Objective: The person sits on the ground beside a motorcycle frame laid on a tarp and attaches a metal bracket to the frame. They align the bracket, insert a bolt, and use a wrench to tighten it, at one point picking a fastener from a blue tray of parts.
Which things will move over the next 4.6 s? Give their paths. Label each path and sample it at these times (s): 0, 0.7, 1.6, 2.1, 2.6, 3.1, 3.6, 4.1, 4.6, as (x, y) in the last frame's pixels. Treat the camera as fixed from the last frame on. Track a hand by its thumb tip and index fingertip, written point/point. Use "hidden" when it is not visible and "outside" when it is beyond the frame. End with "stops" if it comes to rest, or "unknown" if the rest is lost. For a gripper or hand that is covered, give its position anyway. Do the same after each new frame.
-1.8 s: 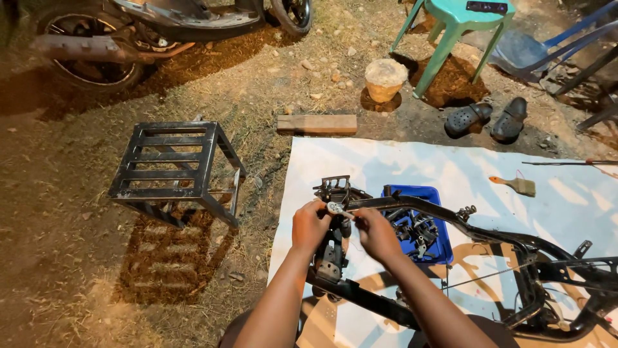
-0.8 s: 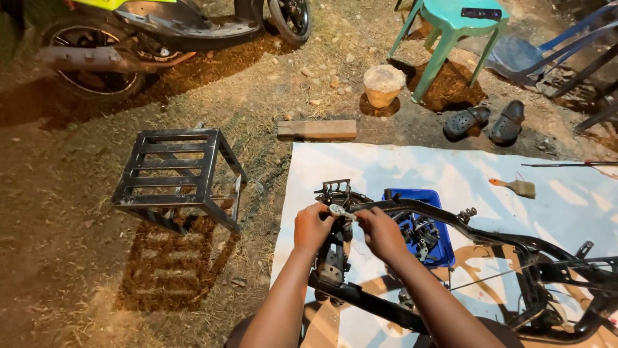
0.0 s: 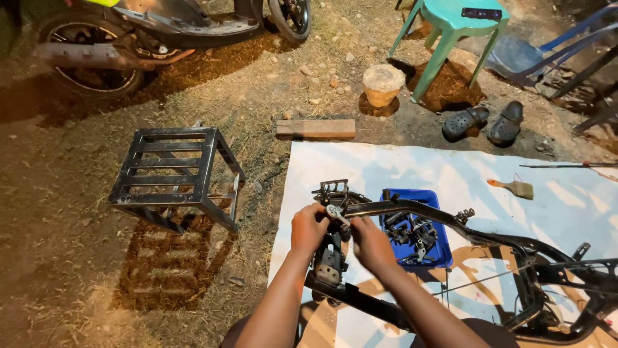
silver ratchet wrench: (342, 219) (332, 224) (331, 226) (343, 214) (333, 226) (344, 214) (331, 228) (344, 214) (332, 228)
right hand: (355, 235)/(354, 230) (332, 241)/(340, 237) (329, 242)/(338, 239) (361, 223)/(352, 214) (330, 241)/(341, 236) (361, 224)/(352, 215) (324, 243)/(337, 238) (358, 223)/(352, 214) (327, 242)/(340, 238)

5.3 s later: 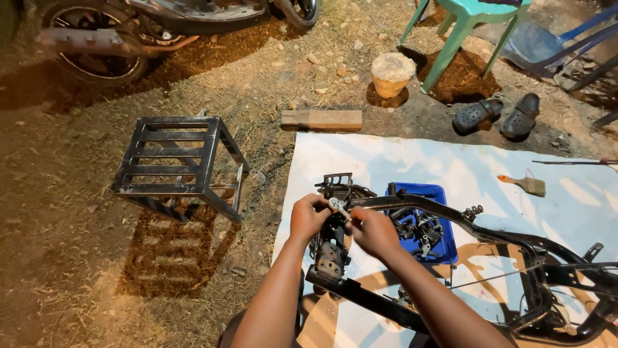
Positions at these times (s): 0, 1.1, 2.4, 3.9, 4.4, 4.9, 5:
right hand: (349, 226)/(352, 222) (329, 236)/(338, 230) (354, 223)/(355, 217) (354, 227)/(350, 218) (347, 230)/(347, 227) (349, 232)/(346, 222) (335, 236)/(338, 230)

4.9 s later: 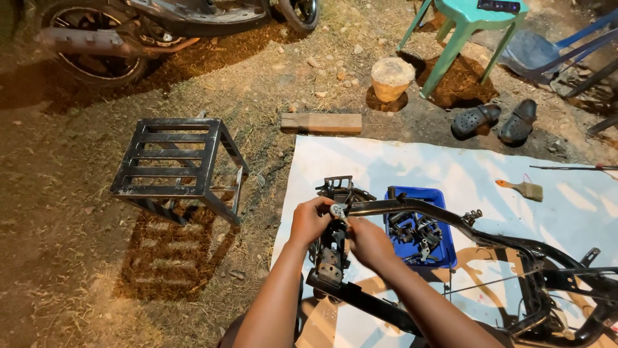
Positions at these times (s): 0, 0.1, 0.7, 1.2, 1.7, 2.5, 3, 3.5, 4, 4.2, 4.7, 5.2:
right hand: (349, 234)/(347, 225) (336, 238)/(339, 233) (365, 223)/(352, 209) (334, 239)/(343, 235) (365, 226)/(358, 219) (368, 220)/(356, 211) (332, 240)/(340, 241) (365, 219)/(354, 208) (331, 240)/(337, 240) (346, 238)/(349, 233) (359, 236)/(354, 224) (357, 235)/(353, 226)

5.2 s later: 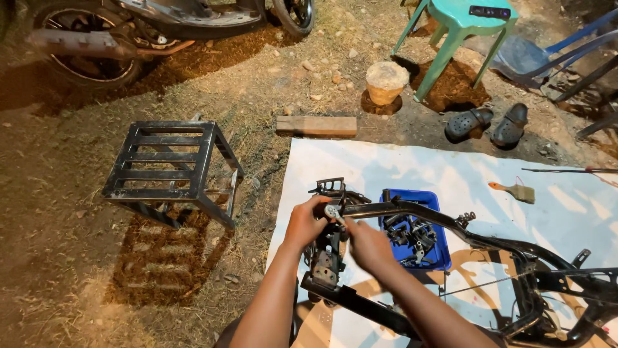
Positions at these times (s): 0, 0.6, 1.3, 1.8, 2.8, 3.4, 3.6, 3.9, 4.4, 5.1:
silver ratchet wrench: (339, 218) (334, 223) (341, 213) (339, 216) (349, 213) (348, 215) (347, 213) (365, 209) (354, 212) (350, 211)
black metal bracket: (328, 189) (329, 189) (330, 189) (331, 189) (328, 201) (329, 211) stops
left hand: (328, 218)/(329, 200) (326, 215)/(330, 199) (324, 215)/(328, 198) (326, 216)/(328, 197) (313, 218)/(325, 208) (318, 219)/(323, 208) (319, 219)/(324, 206) (329, 230)/(325, 211) (327, 230)/(323, 213) (321, 219)/(322, 209)
right hand: (351, 235)/(346, 226) (335, 243)/(339, 237) (357, 226)/(347, 211) (347, 231)/(349, 226) (355, 222)/(356, 223) (350, 225)/(345, 228) (349, 222)/(346, 225) (356, 212)/(366, 222) (340, 215)/(342, 219) (337, 217)/(339, 220)

